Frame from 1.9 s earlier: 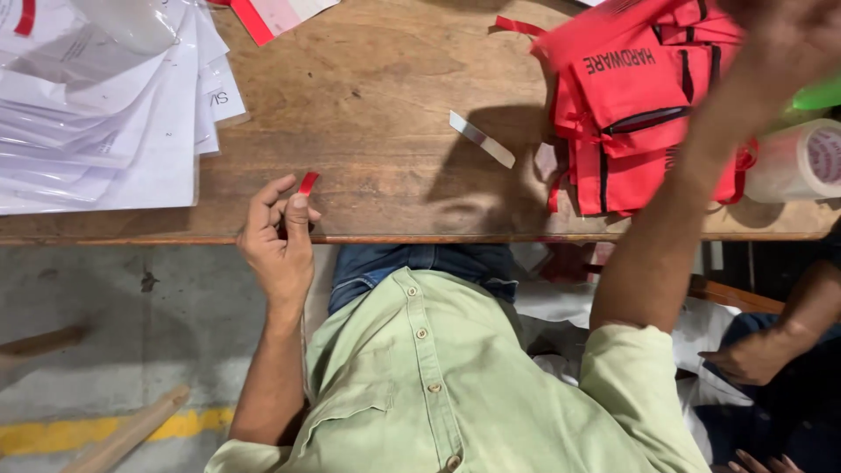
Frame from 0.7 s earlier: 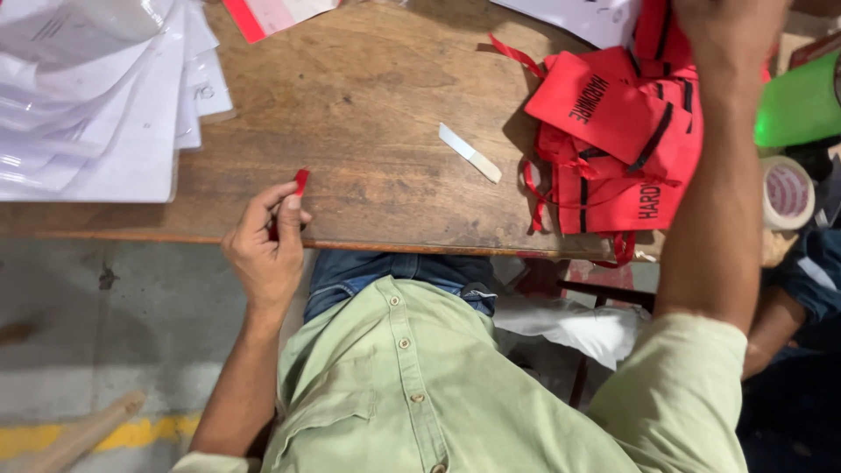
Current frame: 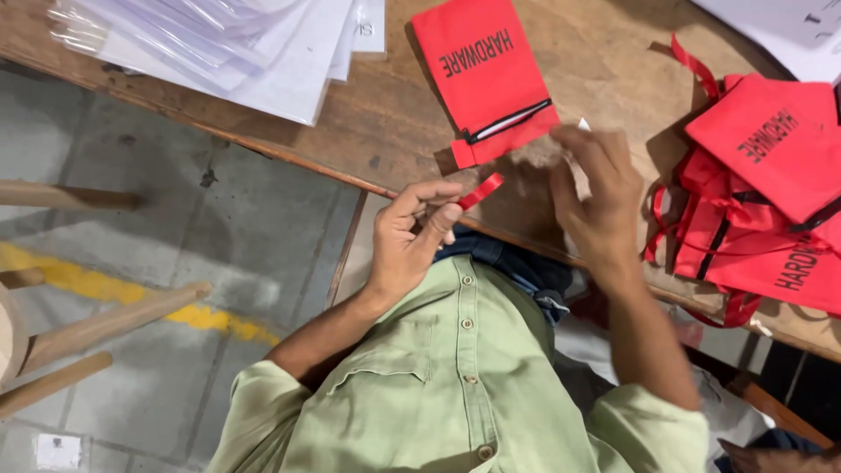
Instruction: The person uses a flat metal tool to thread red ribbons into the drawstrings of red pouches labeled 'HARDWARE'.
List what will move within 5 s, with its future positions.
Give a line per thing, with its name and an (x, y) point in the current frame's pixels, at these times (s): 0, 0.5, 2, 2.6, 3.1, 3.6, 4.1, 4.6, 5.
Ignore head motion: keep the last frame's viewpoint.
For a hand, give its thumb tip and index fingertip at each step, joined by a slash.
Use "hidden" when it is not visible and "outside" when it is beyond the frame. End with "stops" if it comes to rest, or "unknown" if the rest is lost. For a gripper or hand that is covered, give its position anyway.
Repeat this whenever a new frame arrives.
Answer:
red ribbon: (473, 196) (497, 210) (462, 181) (460, 181) (464, 180) (466, 176) (465, 178) stops
red HARDWARE pouch with open zipper: (481, 72) (481, 72) (511, 83) (505, 80) (509, 77) (509, 75) (506, 73) stops
left hand: (455, 207)/(456, 189) (483, 193)/(474, 164) (508, 165)/(527, 144) (503, 166)/(521, 139) (504, 161)/(521, 137) (505, 149)/(515, 136) (504, 148)/(515, 134) (499, 140)/(508, 124) (503, 143)/(511, 134)
right hand: (548, 172)/(536, 144) (541, 190)/(524, 191) (565, 138)/(550, 140) (558, 139)/(541, 139) (558, 139)/(541, 139) (562, 140)/(546, 148) (557, 145)/(543, 162) (550, 146)/(536, 160) (546, 147)/(531, 156)

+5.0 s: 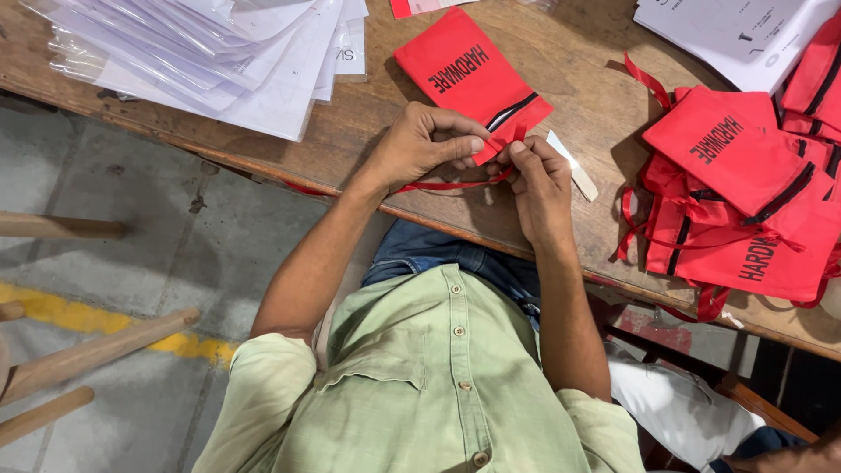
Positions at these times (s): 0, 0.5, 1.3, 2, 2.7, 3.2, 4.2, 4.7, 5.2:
right hand: (520, 146)/(506, 157) (519, 146)/(504, 154) (520, 142)/(503, 139) (510, 166)/(510, 188) (490, 156)/(487, 182) (489, 162)/(510, 142) (501, 168)/(503, 158) (494, 166)/(498, 161) (490, 162)/(515, 126)

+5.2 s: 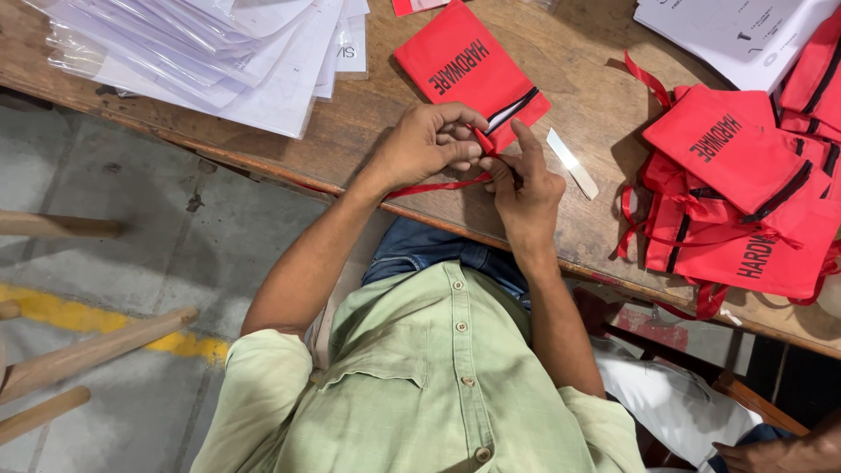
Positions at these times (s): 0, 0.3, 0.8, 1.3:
red ribbon: (436, 187) (439, 189) (444, 191) (468, 184)
left hand: (478, 148)/(484, 129) (470, 133)/(476, 128) (470, 122)/(467, 124) (489, 152)/(480, 143)

